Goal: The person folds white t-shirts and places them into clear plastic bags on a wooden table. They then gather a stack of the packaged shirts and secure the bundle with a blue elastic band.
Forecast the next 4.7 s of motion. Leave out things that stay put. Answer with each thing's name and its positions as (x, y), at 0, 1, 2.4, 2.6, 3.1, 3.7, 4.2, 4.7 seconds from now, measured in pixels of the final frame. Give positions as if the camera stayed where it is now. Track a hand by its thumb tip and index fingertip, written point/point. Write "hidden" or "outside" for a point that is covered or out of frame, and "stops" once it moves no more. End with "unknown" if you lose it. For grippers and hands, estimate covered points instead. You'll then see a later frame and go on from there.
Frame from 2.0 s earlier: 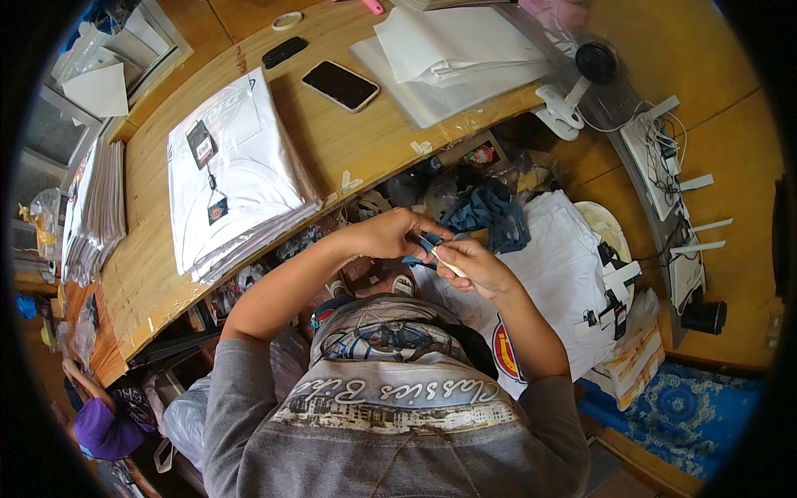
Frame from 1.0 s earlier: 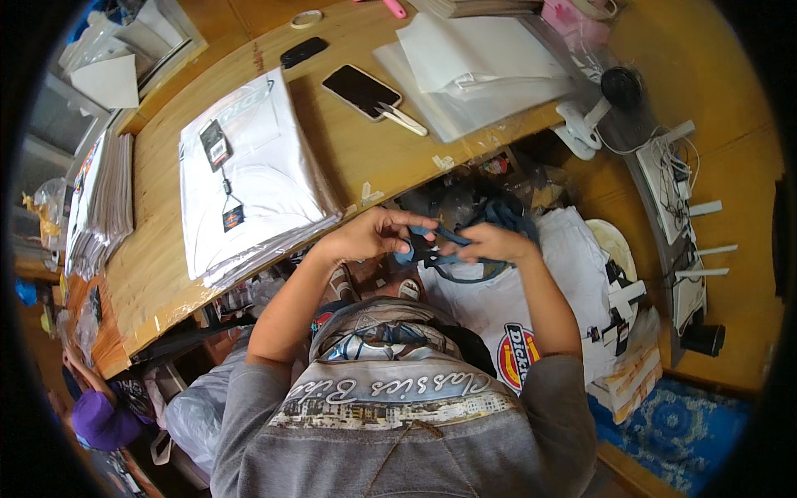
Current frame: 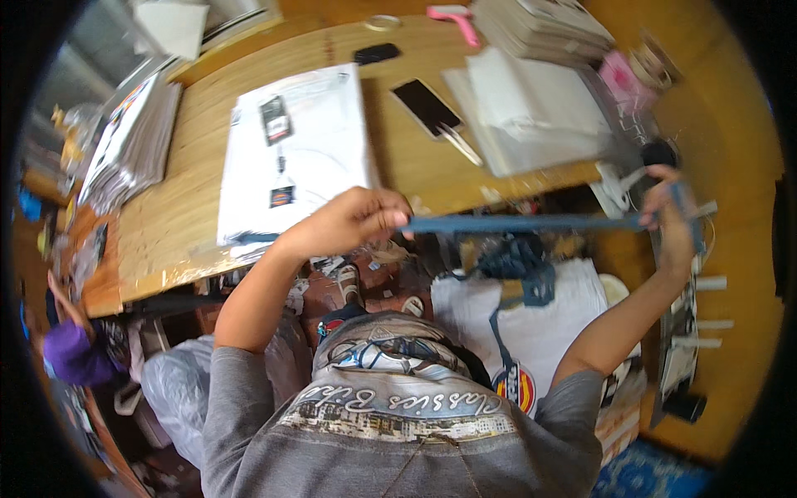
blue elastic band: (529, 223) (306, 95) (192, 166) (180, 120) (287, 181) (360, 159) (344, 191) (310, 148)
left hand: (418, 222)/(414, 232) (245, 108)/(247, 117) (133, 150)/(129, 143) (162, 79)/(155, 71) (384, 172)/(391, 163) (367, 152)/(369, 159) (352, 159)/(363, 151) (279, 129)/(277, 128)
right hand: (658, 194)/(655, 175) (381, 85)/(376, 90) (385, 110)/(388, 129) (340, 140)/(358, 126) (400, 162)/(408, 169) (412, 185)/(409, 185) (374, 159)/(368, 149) (366, 156)/(366, 160)

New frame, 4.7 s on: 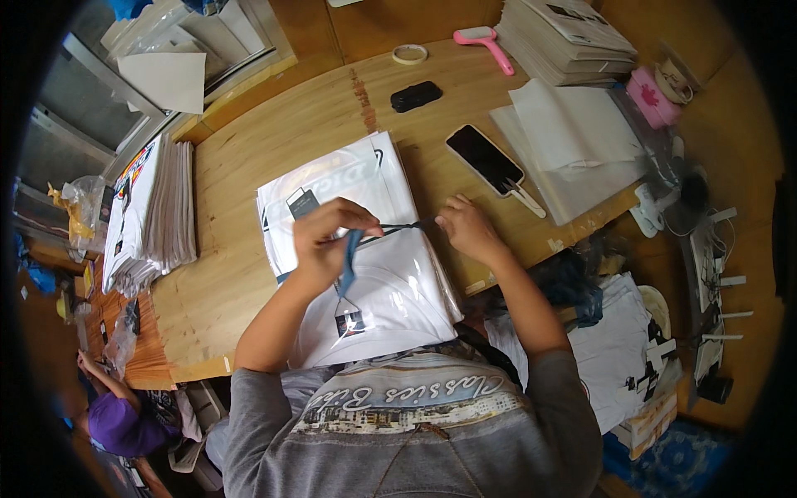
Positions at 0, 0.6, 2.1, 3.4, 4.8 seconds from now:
blue elastic band: (392, 229) (376, 241) (412, 219) (425, 220) (410, 213)
left hand: (372, 227)/(371, 228) (294, 229)/(310, 245) (389, 213)/(384, 222) (419, 203)/(417, 209) (427, 217)/(425, 221)
right hand: (441, 221)/(441, 224) (437, 195)/(441, 206) (465, 168)/(459, 180) (445, 233)/(452, 239) (440, 238)/(436, 227)

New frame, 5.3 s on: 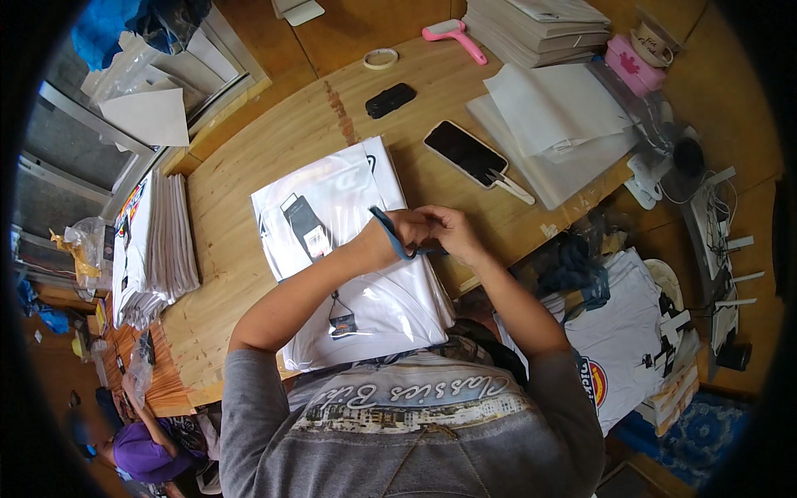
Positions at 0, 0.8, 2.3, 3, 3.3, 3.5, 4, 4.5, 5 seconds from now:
stack of bagged white t-shirts: (349, 253) (349, 253) (357, 253) (227, 221) (199, 227) (205, 232) (296, 153) (348, 270) (339, 277)
blue elastic band: (398, 240) (406, 244) (394, 236) (352, 234) (313, 244) (307, 248) (331, 166) (370, 274) (361, 285)
left hand: (413, 244)/(420, 240) (405, 239)/(406, 237) (276, 229)/(259, 230) (175, 302)/(153, 223) (155, 236)/(140, 211) (160, 243)/(144, 215) (287, 224)/(273, 201) (246, 284)/(268, 281) (256, 291)/(238, 289)
right hand: (426, 222)/(416, 217) (429, 218)/(421, 212) (422, 186)/(420, 207) (379, 213)/(439, 49) (351, 237)/(269, 84) (332, 231)/(236, 133) (294, 87)/(293, 47) (432, 207)/(438, 196) (399, 175)/(402, 152)

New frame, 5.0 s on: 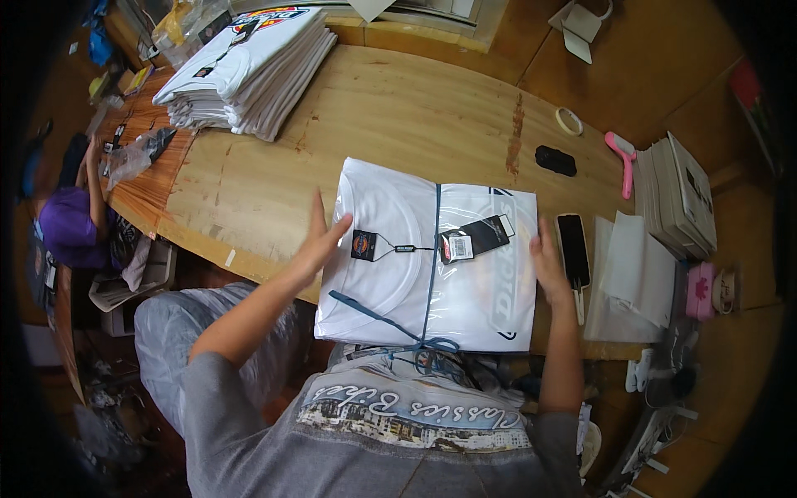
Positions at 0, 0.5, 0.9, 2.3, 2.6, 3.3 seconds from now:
stack of bagged white t-shirts: (430, 258) (430, 253) (430, 225) (430, 269) (435, 280) (445, 293)
blue elastic band: (432, 276) (431, 263) (438, 261) (441, 304) (451, 278) (454, 293)
left hand: (345, 203)/(320, 182) (418, 181)/(407, 191) (420, 188)/(410, 191) (361, 279)/(318, 264) (361, 303)/(330, 276) (417, 230)/(426, 208)
right hand: (537, 228)/(545, 210) (471, 188)/(479, 200) (474, 197)/(482, 205) (413, 256)/(420, 225) (473, 301)/(491, 281) (460, 342)/(484, 338)

